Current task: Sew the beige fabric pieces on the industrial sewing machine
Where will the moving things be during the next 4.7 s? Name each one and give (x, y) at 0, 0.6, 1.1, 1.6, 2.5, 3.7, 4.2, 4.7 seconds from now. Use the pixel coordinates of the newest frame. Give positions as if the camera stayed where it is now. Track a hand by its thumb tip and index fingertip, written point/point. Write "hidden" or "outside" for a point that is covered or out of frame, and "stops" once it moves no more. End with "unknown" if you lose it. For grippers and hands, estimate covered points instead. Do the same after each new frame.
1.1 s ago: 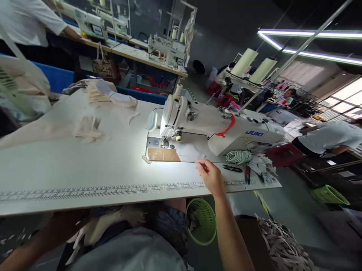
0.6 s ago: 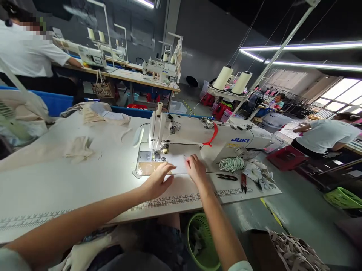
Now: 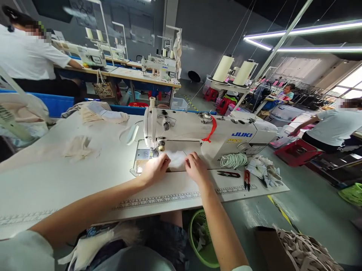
small white fabric piece: (177, 159) (177, 160) (173, 161) (147, 163) (149, 161) (147, 163) (155, 156) (156, 155)
sheer beige fabric piece: (78, 148) (78, 148) (83, 150) (134, 166) (138, 167) hidden hidden hidden
left hand: (166, 161)/(166, 164) (112, 155)/(113, 156) (82, 148)/(83, 152) (141, 160)/(138, 162) (148, 161)/(145, 163) (142, 172)/(145, 171) (148, 165)/(150, 164) (149, 165)/(148, 168)
right hand: (187, 161)/(185, 162) (187, 158)/(186, 157) (180, 160)/(177, 159) (148, 170)/(147, 168) (152, 170)/(151, 170) (148, 170)/(148, 168) (162, 160)/(159, 157) (162, 152)/(162, 158)

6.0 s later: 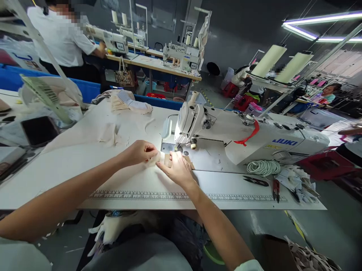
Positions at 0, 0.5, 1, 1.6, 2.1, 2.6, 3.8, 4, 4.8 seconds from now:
small white fabric piece: (162, 157) (158, 159) (160, 164) (162, 170) (167, 164) (169, 164) (175, 158) stops
sheer beige fabric piece: (150, 160) (145, 168) (135, 170) (135, 179) (116, 157) stops
sheer beige fabric piece: (108, 133) (108, 133) (108, 133) (108, 133) (111, 134) hidden (147, 163) (147, 164) (138, 154)
left hand: (157, 152)/(151, 159) (144, 152)/(143, 158) (136, 152)/(134, 156) (131, 159)/(129, 164) (114, 142)/(111, 143) unknown
right hand: (157, 163)/(167, 161) (162, 156)/(160, 155) (144, 175)/(152, 166) (164, 166)/(164, 165) (177, 159)/(177, 163) (187, 163)/(180, 163) (182, 165)/(175, 162) (183, 164)/(176, 161) (178, 166)/(173, 160)

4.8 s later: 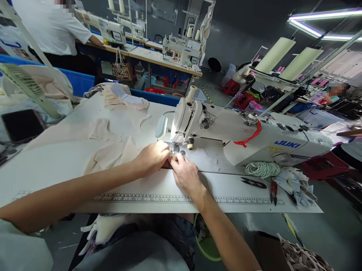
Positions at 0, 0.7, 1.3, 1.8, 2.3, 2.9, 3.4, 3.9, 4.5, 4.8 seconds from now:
small white fabric piece: (171, 156) (176, 152) (178, 151) (178, 150) (166, 152) (77, 223) hidden hidden hidden hidden
sheer beige fabric piece: (105, 157) (105, 157) (105, 157) (105, 157) (105, 155) (107, 270) hidden hidden hidden hidden
sheer beige fabric piece: (131, 153) (134, 153) (134, 152) (134, 151) (130, 146) (46, 185) hidden hidden hidden hidden
left hand: (166, 156)/(166, 159) (168, 160)/(167, 162) (168, 160)/(167, 162) (169, 157)/(166, 160) (159, 142)/(160, 142) (70, 213)/(54, 219) unknown
right hand: (174, 166)/(169, 160) (187, 160)/(179, 152) (185, 152)/(181, 154) (184, 146)/(183, 157) (167, 161)/(166, 159) (127, 268)/(127, 270) (158, 214)/(159, 220) (211, 161)/(207, 161) (211, 154)/(209, 156) (205, 160)/(203, 161)

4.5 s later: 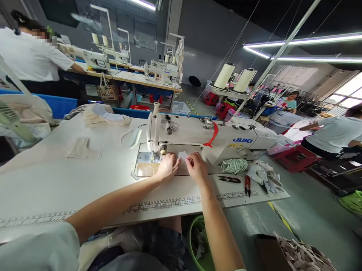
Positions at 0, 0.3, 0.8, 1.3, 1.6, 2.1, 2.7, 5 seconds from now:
small white fabric piece: (182, 158) (175, 162) (179, 165) (180, 166) (178, 166) (161, 169) (151, 166) (160, 160)
sheer beige fabric piece: (80, 148) (80, 148) (80, 148) (88, 152) (86, 155) (108, 161) (136, 170) hidden
left hand: (179, 159)/(178, 160) (165, 163)/(160, 168) (121, 160)/(120, 159) (91, 152)/(91, 155) (91, 154)/(90, 154) unknown
right hand: (187, 158)/(187, 160) (184, 165)/(183, 166) (183, 162)/(182, 163) (184, 161)/(181, 160) (181, 162)/(178, 161) (162, 171)/(157, 168) (147, 173)/(147, 171) (161, 155)/(161, 162)

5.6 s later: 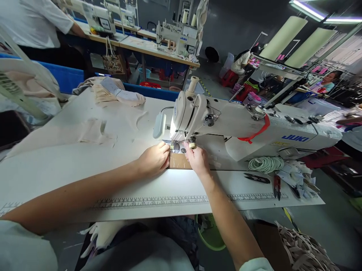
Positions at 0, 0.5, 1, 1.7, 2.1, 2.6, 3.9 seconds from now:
small white fabric piece: (179, 148) (166, 152) (157, 160) (165, 161) (163, 162) (162, 161) (170, 156)
sheer beige fabric piece: hidden (145, 159) (124, 174) (91, 164) stops
sheer beige fabric piece: (93, 131) (93, 131) (93, 131) (96, 131) (91, 147) (137, 166) (123, 158)
left hand: (169, 157)/(168, 157) (152, 146)/(150, 152) (132, 154)/(130, 159) (105, 141)/(107, 145) (87, 134)/(90, 137) (140, 152)/(138, 157) (163, 161)/(164, 165)
right hand: (186, 144)/(184, 154) (176, 157)/(171, 158) (164, 158)/(159, 153) (181, 158)/(179, 161) (183, 163)/(170, 159) (171, 170)/(164, 165) (175, 165)/(169, 162)

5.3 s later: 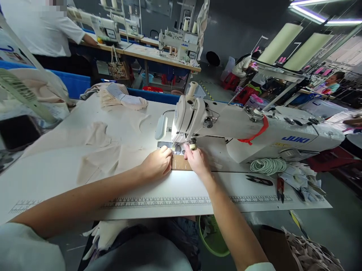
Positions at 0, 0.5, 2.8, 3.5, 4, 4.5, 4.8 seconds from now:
small white fabric piece: hidden hidden (198, 156) (200, 157) (199, 158) (201, 159) (181, 160)
sheer beige fabric piece: (98, 134) (98, 134) (98, 134) (98, 134) (98, 134) (103, 139) (115, 143)
left hand: (170, 160)/(169, 162) (169, 160)/(169, 160) (200, 228)/(203, 220) (195, 157)/(192, 162) (147, 152)/(146, 150) (104, 143)/(101, 146) (117, 141)/(116, 144)
right hand: (186, 145)/(184, 156) (186, 145)/(187, 156) (209, 152)/(207, 152) (205, 153)/(203, 148) (210, 151)/(207, 145) (211, 153)/(206, 148) (186, 163)/(179, 158)

